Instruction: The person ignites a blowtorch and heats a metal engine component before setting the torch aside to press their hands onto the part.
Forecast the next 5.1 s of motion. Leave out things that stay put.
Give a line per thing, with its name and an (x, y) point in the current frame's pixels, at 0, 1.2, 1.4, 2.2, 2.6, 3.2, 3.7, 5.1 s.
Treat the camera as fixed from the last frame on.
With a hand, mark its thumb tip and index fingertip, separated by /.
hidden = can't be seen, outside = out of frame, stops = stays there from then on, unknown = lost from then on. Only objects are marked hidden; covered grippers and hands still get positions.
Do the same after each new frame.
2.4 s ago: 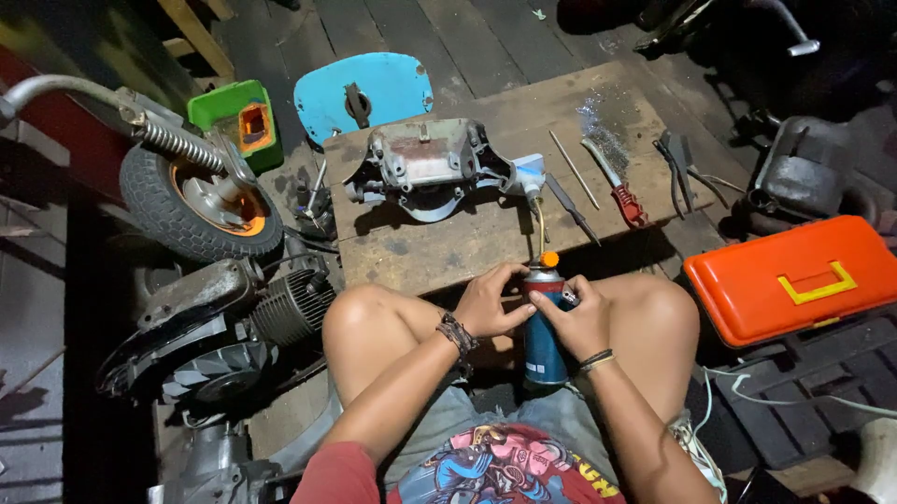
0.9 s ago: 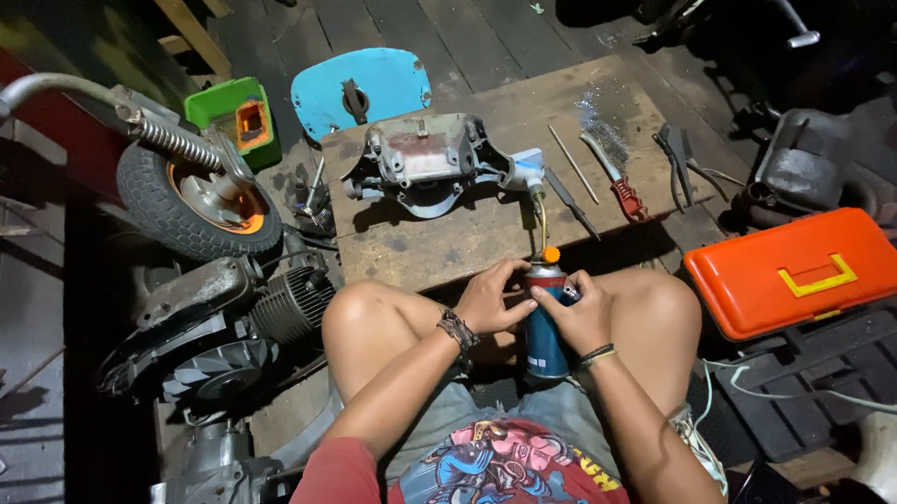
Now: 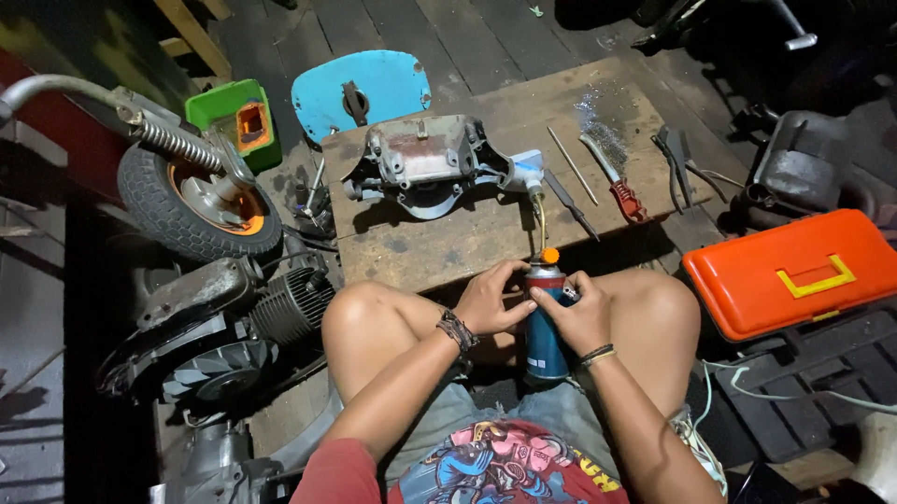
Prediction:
left hand: (532, 304)/(528, 266) (530, 307)/(527, 271) (531, 308)/(526, 270) (531, 308)/(528, 270) (531, 307)/(527, 270) (531, 309)/(526, 271) (533, 275)/(528, 258) (563, 252)/(549, 256)

